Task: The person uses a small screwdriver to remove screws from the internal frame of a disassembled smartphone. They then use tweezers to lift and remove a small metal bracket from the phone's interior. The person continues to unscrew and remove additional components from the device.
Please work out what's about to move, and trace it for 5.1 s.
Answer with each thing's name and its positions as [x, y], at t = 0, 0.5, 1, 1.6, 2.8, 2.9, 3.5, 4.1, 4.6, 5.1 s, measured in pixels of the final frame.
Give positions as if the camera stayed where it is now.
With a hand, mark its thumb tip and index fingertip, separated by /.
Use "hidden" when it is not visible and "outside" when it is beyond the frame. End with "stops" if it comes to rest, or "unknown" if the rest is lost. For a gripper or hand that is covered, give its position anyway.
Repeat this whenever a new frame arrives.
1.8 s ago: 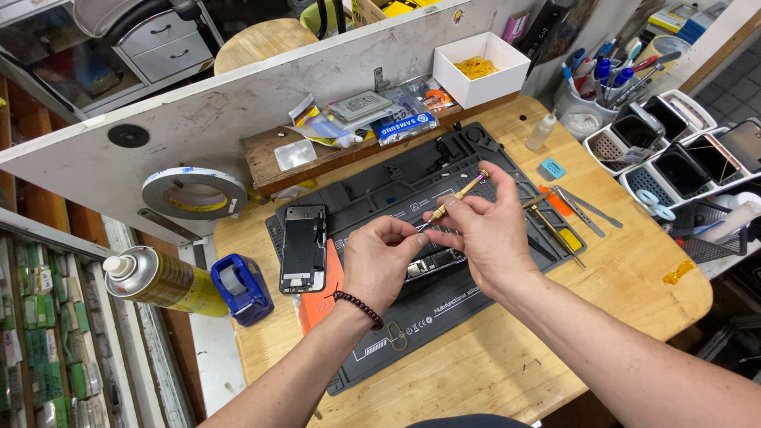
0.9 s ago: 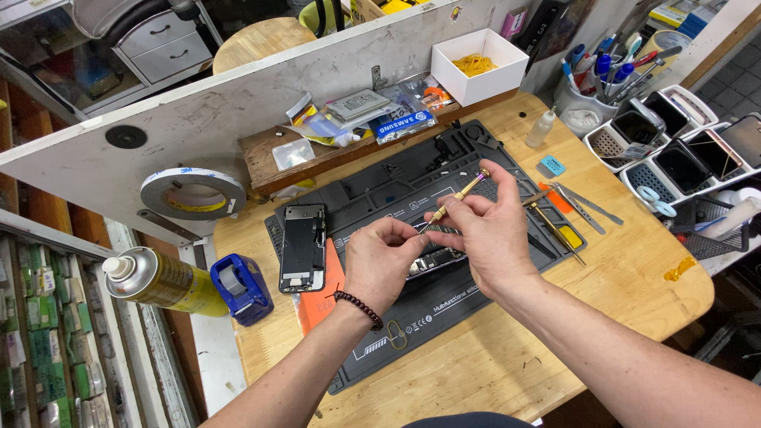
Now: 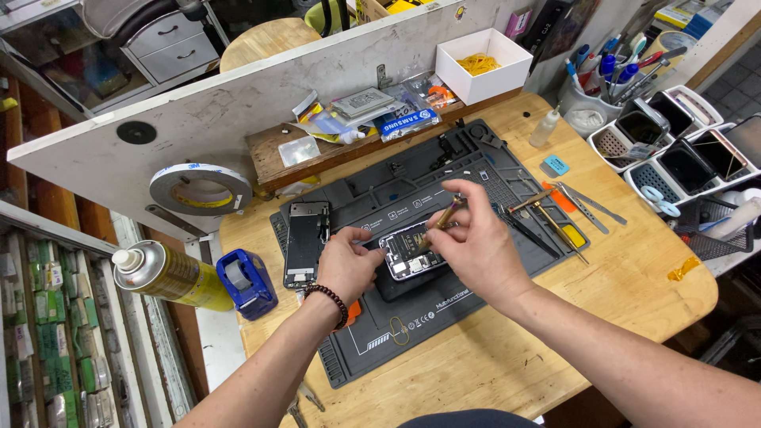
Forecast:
gold screwdriver with purple cap: [446, 216] [426, 237] [425, 239] [424, 240] [408, 245] [404, 247] [404, 251] [406, 246] [396, 247] [397, 245]
left hand: [384, 255]/[369, 240] [395, 274]/[370, 232] [399, 276]/[372, 222] [393, 275]/[373, 227] [393, 274]/[381, 230] stops
right hand: [431, 231]/[445, 189] [421, 253]/[422, 219] [418, 257]/[418, 225] [417, 254]/[419, 221] [402, 261]/[416, 247] [402, 261]/[411, 249] [407, 258]/[410, 251] [405, 257]/[409, 243] stops

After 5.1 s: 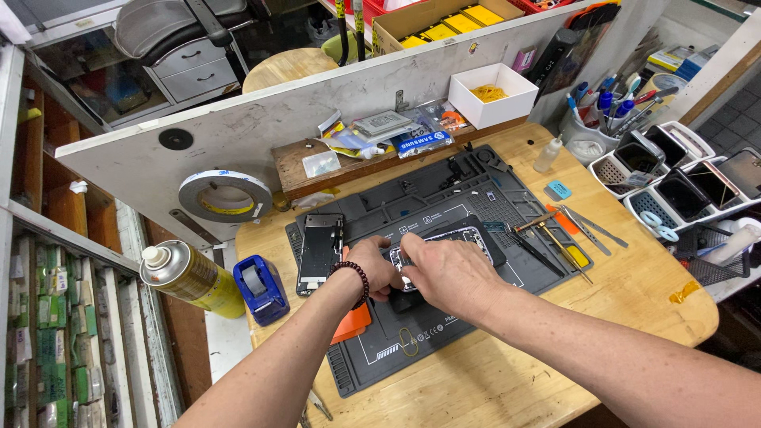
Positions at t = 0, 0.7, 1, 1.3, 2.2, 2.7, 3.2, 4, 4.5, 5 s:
gold screwdriver with purple cap: [407, 258] [464, 241] [501, 270] [479, 270] [462, 270] [464, 271] [468, 255] [405, 207] stops
left hand: [400, 286]/[390, 244] [402, 284]/[389, 244] [398, 278]/[386, 247] [401, 285]/[386, 249] [400, 291]/[384, 254] [400, 293]/[383, 255] [405, 292]/[385, 256] [414, 297]/[392, 253] stops
right hand: [408, 271]/[420, 258] [450, 248]/[454, 222] [490, 267]/[498, 245] [468, 269]/[474, 250] [454, 271]/[461, 260] [455, 270]/[461, 261] [466, 252]/[471, 241] [403, 208]/[407, 195] stops

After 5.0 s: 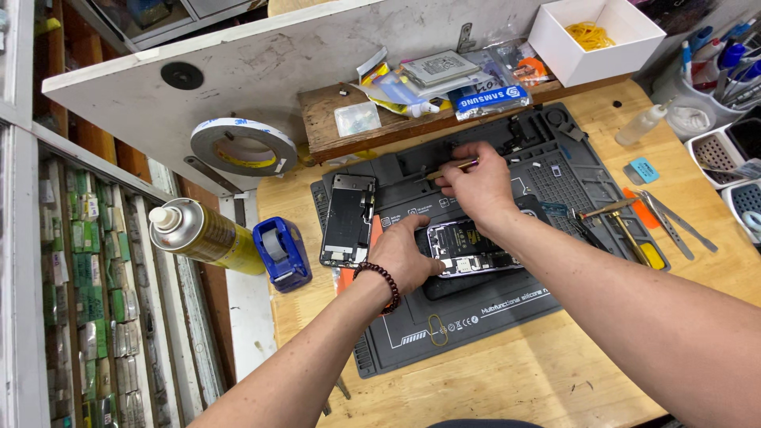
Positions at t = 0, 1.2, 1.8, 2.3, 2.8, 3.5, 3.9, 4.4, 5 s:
gold screwdriver with purple cap: [447, 169] [484, 191] [490, 206] [490, 206] [490, 207] [484, 246] [479, 249] [478, 251] [482, 233]
left hand: [443, 272]/[424, 221] [437, 222]/[424, 210] [444, 226]/[434, 225] [443, 227]/[434, 227] [442, 229]/[434, 229] [439, 258]/[414, 213] [438, 261]/[416, 209] [440, 260]/[417, 209] [447, 258]/[438, 247]
right hand: [445, 168]/[453, 155] [486, 186]/[492, 166] [492, 203]/[496, 182] [492, 204]/[498, 183] [493, 206]/[496, 184] [488, 253]/[484, 225] [481, 259]/[473, 233] [480, 260]/[473, 234] [481, 238]/[482, 212]

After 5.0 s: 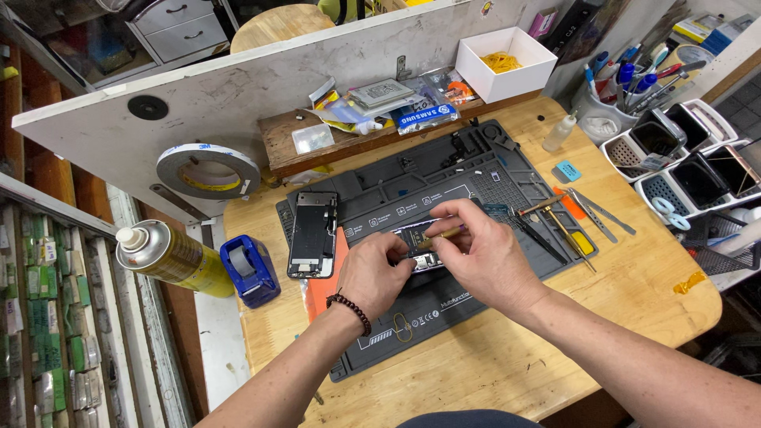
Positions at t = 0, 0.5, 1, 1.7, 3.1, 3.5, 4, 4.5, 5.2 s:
gold screwdriver with purple cap: [440, 237] [444, 235] [519, 233] [522, 258] stops
copper screwdriver with red cap: [540, 204] [540, 204] [540, 204] hidden [443, 171] [441, 169] [448, 171] [450, 172] [501, 156]
left hand: [411, 263]/[403, 254] [408, 257]/[407, 258] [423, 245]/[416, 250] [426, 241]/[422, 245] [412, 225]/[407, 229] [413, 227]/[410, 231] [417, 225]/[414, 228] [421, 227]/[408, 223] [419, 286]/[394, 219]
right hand: [437, 240]/[436, 216] [441, 238]/[442, 207] [516, 251]/[508, 206] [527, 222]/[523, 213] [442, 169]/[452, 143] [433, 173]/[454, 116] [439, 173]/[462, 117] [441, 175]/[467, 123] [494, 157]/[524, 113]

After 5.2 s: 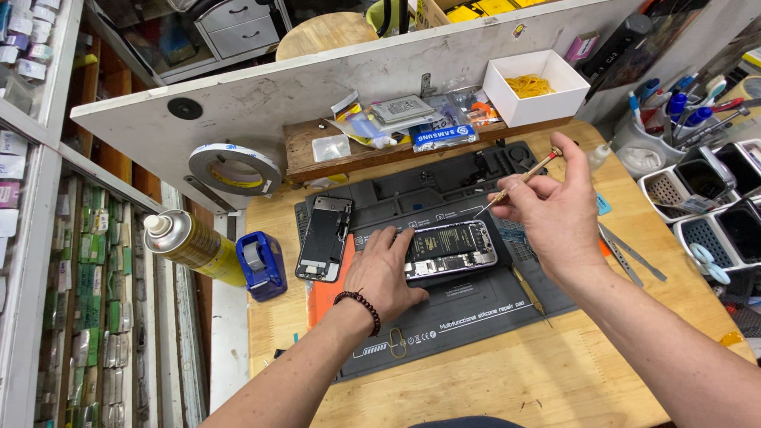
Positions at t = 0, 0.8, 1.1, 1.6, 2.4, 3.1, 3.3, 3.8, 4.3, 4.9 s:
copper screwdriver with red cap: [521, 181] [456, 229] [449, 237] [446, 236] [445, 237] [433, 253] [435, 258] [416, 254] [414, 251] [411, 248]
left hand: [423, 301]/[407, 230] [394, 260]/[374, 235] [412, 266]/[376, 221] [419, 269]/[381, 221] [418, 269]/[381, 220] [427, 239]/[422, 249] [436, 240]/[427, 250] [420, 269]/[415, 253] [407, 264]/[390, 229] [414, 264]/[383, 212]
right hand: [512, 181]/[551, 138] [443, 231]/[448, 227] [436, 240]/[438, 240] [432, 240]/[437, 242] [429, 245]/[436, 248] [418, 262]/[423, 248] [416, 259]/[423, 247] [419, 265]/[413, 242] [414, 263]/[411, 254] [423, 259]/[414, 244]

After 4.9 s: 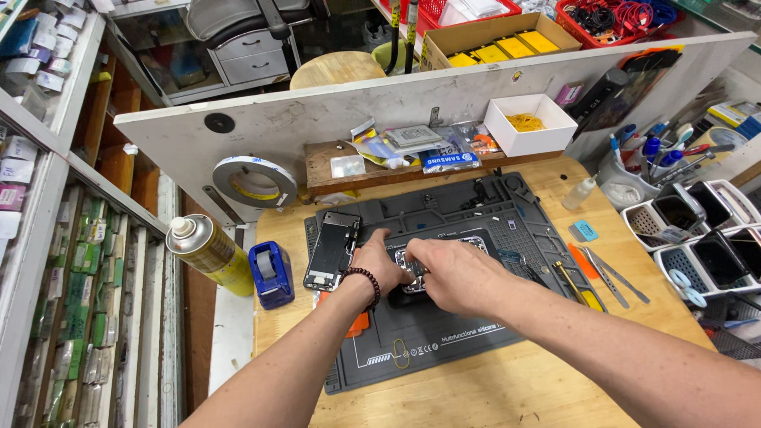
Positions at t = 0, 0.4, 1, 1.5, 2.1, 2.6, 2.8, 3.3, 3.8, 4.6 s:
gold screwdriver with purple cap: [525, 298] [525, 298] [525, 298] [525, 298] [525, 298] [525, 298] [525, 298] [525, 298] [517, 259] [493, 207]
copper screwdriver with red cap: [415, 264] [418, 267] [438, 259] [469, 245] [452, 240] [433, 239] [458, 224] [519, 259] hidden hidden
left hand: [414, 283]/[385, 232] [416, 283]/[384, 231] [415, 283]/[385, 233] [414, 283]/[395, 249] [405, 274]/[400, 275] stops
right hand: [426, 275]/[418, 260] [425, 276]/[418, 266] [435, 266]/[436, 253] [458, 243]/[464, 234] [441, 238]/[443, 232] [423, 236]/[424, 229] [451, 220]/[455, 219] [526, 262]/[536, 265] [514, 286]/[521, 284] [474, 225]/[493, 197]

